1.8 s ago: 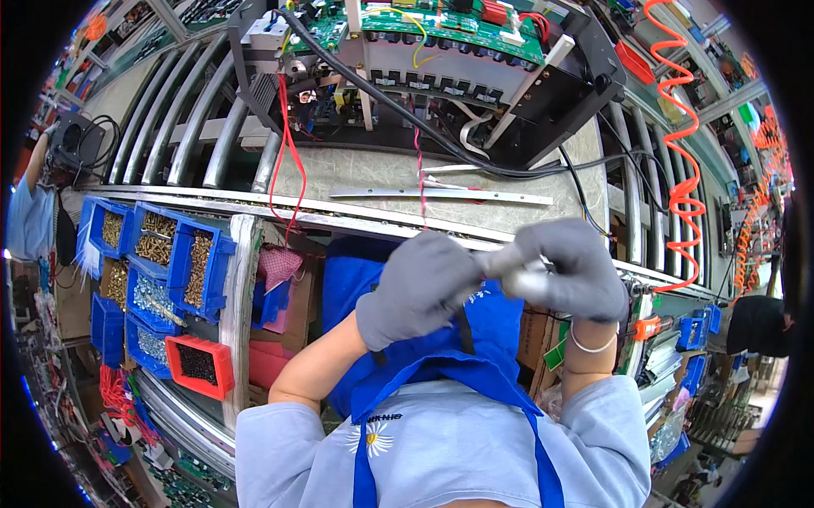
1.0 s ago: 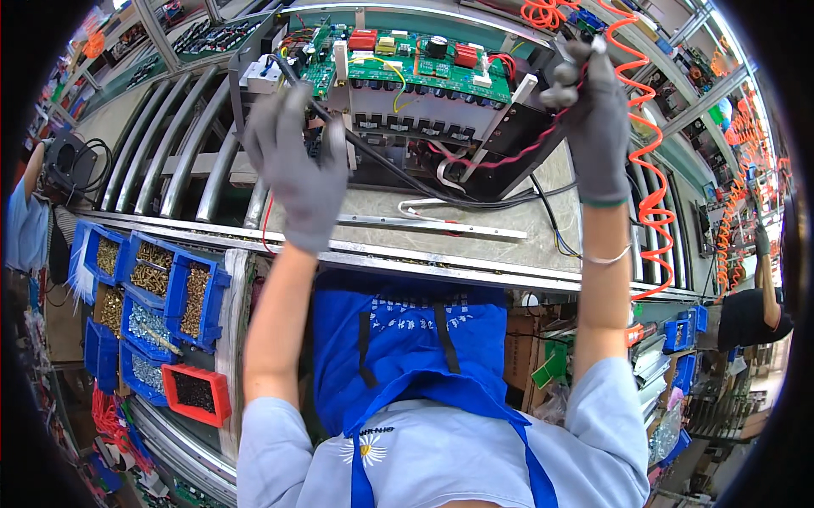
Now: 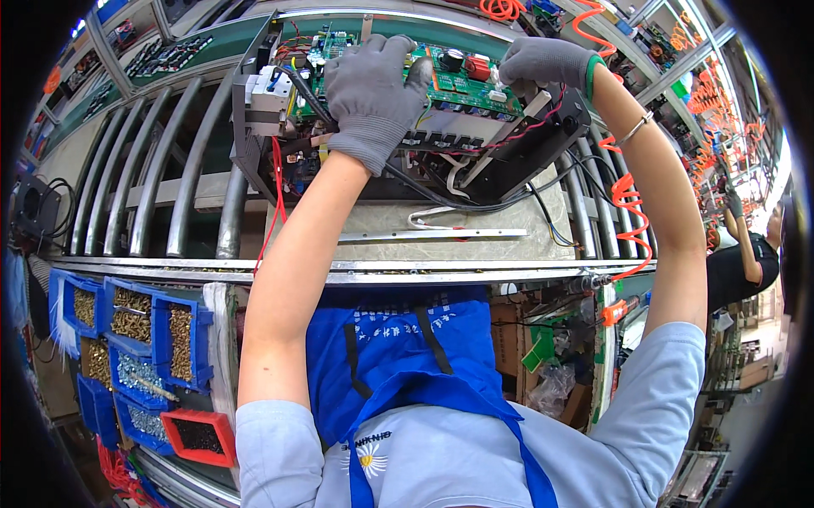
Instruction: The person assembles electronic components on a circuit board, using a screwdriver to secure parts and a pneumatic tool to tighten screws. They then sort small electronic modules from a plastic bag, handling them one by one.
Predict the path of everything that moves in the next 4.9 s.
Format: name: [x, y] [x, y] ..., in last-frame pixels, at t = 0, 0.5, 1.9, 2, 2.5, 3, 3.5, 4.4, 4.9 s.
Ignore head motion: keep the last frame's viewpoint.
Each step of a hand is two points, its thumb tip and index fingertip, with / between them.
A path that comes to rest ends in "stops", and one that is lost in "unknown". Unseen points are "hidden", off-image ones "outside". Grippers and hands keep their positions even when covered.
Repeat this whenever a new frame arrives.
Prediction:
twisted red and black wire with white plug: [524, 131] [527, 162] [560, 158] [559, 157] [567, 152] [560, 155] [570, 157] stops
black sleeved cable with wide white connector: hidden hidden hidden hidden hidden hidden [437, 206] [408, 219] [362, 219]
thick black power cable: [426, 192] [426, 192] [426, 192] [426, 192] [426, 192] [426, 192] [426, 192] [426, 192] [439, 226]
left hand: [430, 64]/[408, 48] [481, 58]/[455, 49] [472, 95]/[444, 81] [470, 94]/[442, 80] [467, 98]/[450, 85] [480, 109]/[479, 78] [436, 199]/[442, 191] [401, 264]/[410, 251] [350, 254]/[351, 252]
right hand: [507, 76]/[525, 88] [488, 85]/[489, 71] [551, 94]/[553, 95] [548, 93]/[552, 95] [545, 88]/[553, 87] [528, 87]/[546, 87] [496, 226]/[507, 200] [486, 229]/[491, 212] [414, 215]/[384, 195]

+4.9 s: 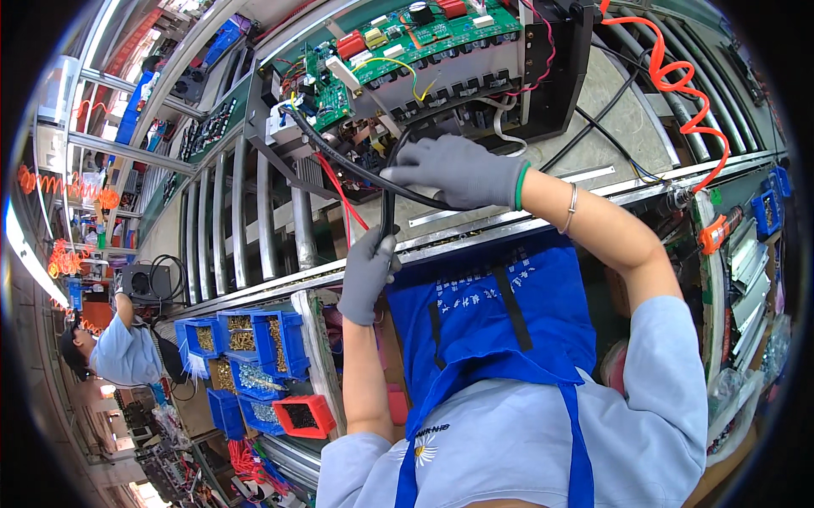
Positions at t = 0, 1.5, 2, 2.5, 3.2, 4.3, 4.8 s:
black sleeved cable with wide white connector: [388, 203] [423, 181] [468, 166] [473, 32] [460, 38] [451, 42] [455, 43]
thick black power cable: [413, 197] [451, 203] stops
left hand: [391, 237]/[397, 234] [460, 184]/[436, 139] [496, 178]/[485, 130] [391, 51]/[376, 32] [282, 64]/[281, 60] [279, 66]/[284, 58] [282, 64]/[287, 58]
right hand: [434, 183]/[393, 176] [437, 147]/[421, 105] [458, 159]/[457, 121] outside [386, 33]/[400, 23] [376, 33]/[384, 23] [374, 33]/[381, 25]

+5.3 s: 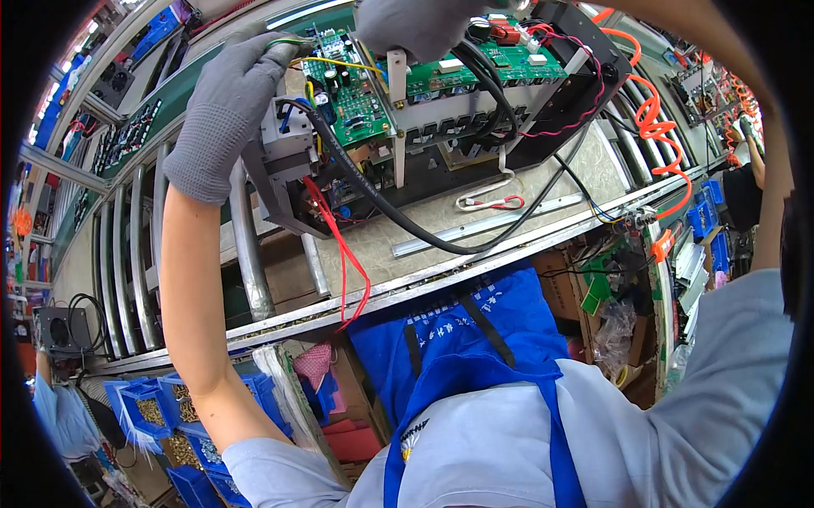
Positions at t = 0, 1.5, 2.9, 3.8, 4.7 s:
black sleeved cable with wide white connector: [486, 74] [499, 95] stops
white ribbon cable: [507, 173] [503, 216] [466, 181] [458, 180] [452, 195]
short red wire with white plug: [510, 203] [470, 274] hidden hidden [372, 92]
left hand: [281, 46]/[281, 40] [480, 252]/[458, 225] [289, 164]/[238, 133] [305, 162]/[251, 134] [299, 160]/[246, 127]
right hand: [421, 42]/[417, 33] [518, 257]/[504, 259] [323, 102]/[343, 79] [338, 102]/[353, 88] [417, 95]/[422, 85]

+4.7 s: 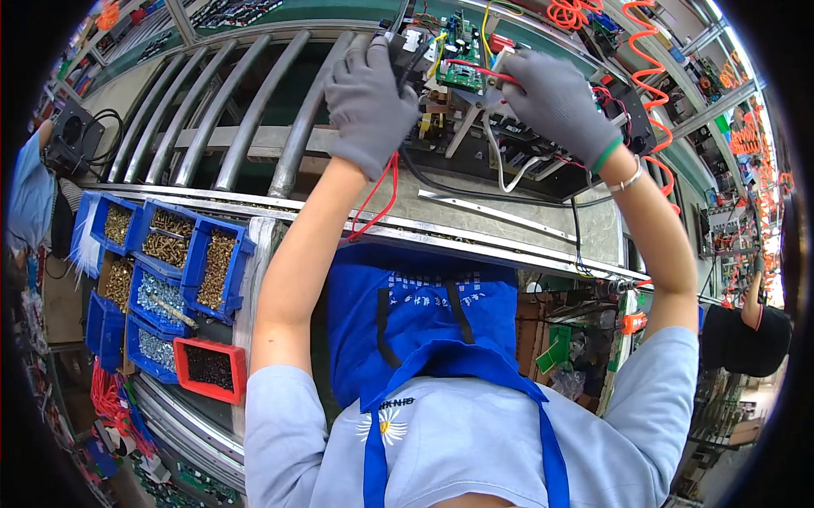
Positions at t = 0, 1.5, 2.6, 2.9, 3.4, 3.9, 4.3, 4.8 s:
white ribbon cable: [497, 163] [626, 146] [610, 121] stops
short red wire with white plug: [481, 70] [514, 68] stops
long silver metal bar: [499, 215] [499, 215] [499, 215] [499, 215] [500, 229] [628, 189] [599, 119] [558, 80]
left hand: [408, 83]/[392, 39] [618, 155]/[632, 124] [563, 105]/[548, 48] [513, 115]/[495, 71] [507, 112]/[494, 66] [556, 130]/[560, 66] [563, 157]/[570, 108] [556, 152]/[573, 116]
right hand: [510, 83]/[515, 82] [629, 163]/[635, 152] [581, 260]/[591, 245] [558, 229]/[567, 214] [516, 228]/[519, 222] [651, 182]/[626, 171] [624, 142]/[612, 112] [555, 82]/[544, 57]

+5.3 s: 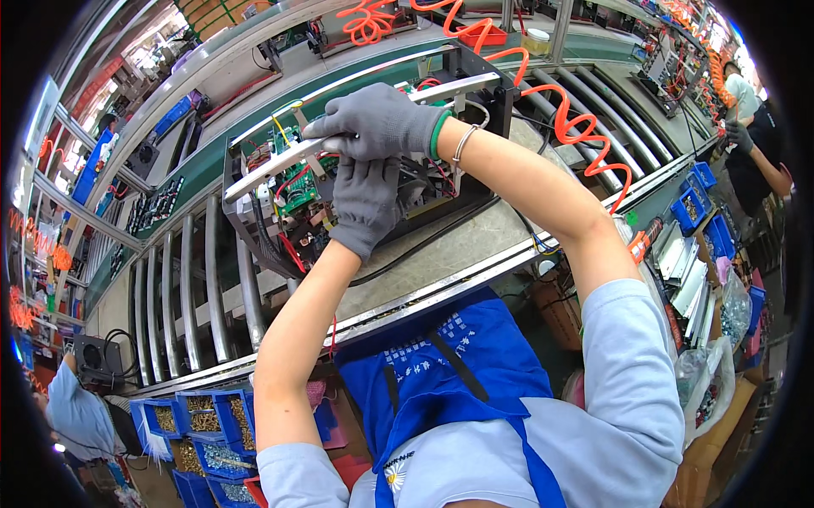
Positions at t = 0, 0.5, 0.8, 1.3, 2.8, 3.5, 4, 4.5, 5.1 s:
long silver metal bar: [356, 124] [358, 124] [346, 128] [329, 116] [354, 122] stops
left hand: [414, 188]/[391, 147] [403, 236]/[389, 186] [300, 329]/[275, 298] [214, 431]/[211, 424] [378, 354]/[391, 364] [407, 304]/[431, 315] [398, 336]/[409, 330] [399, 328]/[412, 322] [377, 258]/[402, 277]
right hand: [331, 149]/[311, 136] [327, 150]/[310, 134] [323, 151]/[304, 128] [344, 142]/[309, 115] [387, 356]/[368, 341] [459, 231]/[453, 217] [466, 102]/[475, 95] [465, 95]/[472, 76] [429, 184]/[422, 154]

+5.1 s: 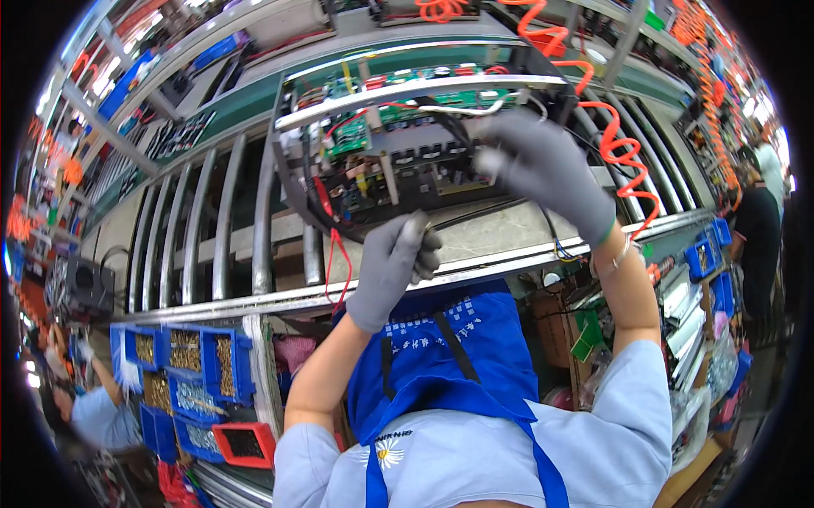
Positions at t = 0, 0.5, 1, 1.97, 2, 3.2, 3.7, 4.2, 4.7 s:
long silver metal bar: [420, 86] [420, 86] [414, 88] [389, 58] [392, 63] [427, 80] [427, 80] [427, 80] hidden
pneumatic screwdriver: [609, 247] [609, 247] [609, 247] [609, 247] [609, 247] [609, 247] [609, 251] [706, 227] [606, 251]
left hand: [420, 217]/[434, 245] [409, 166]/[389, 157] [355, 148]/[350, 85] [371, 161]/[361, 124] [374, 174]/[358, 132] [223, 449]/[217, 442] [163, 397]/[165, 383] [440, 268]/[453, 261] [432, 248]/[452, 252]
right hand: [487, 159]/[485, 131] [419, 160]/[431, 158] [377, 110]/[395, 111] [395, 85]/[388, 47] [398, 82]/[392, 45] [587, 287]/[606, 281] [595, 253]/[609, 240] [726, 221]/[720, 183] [612, 253]/[626, 191]

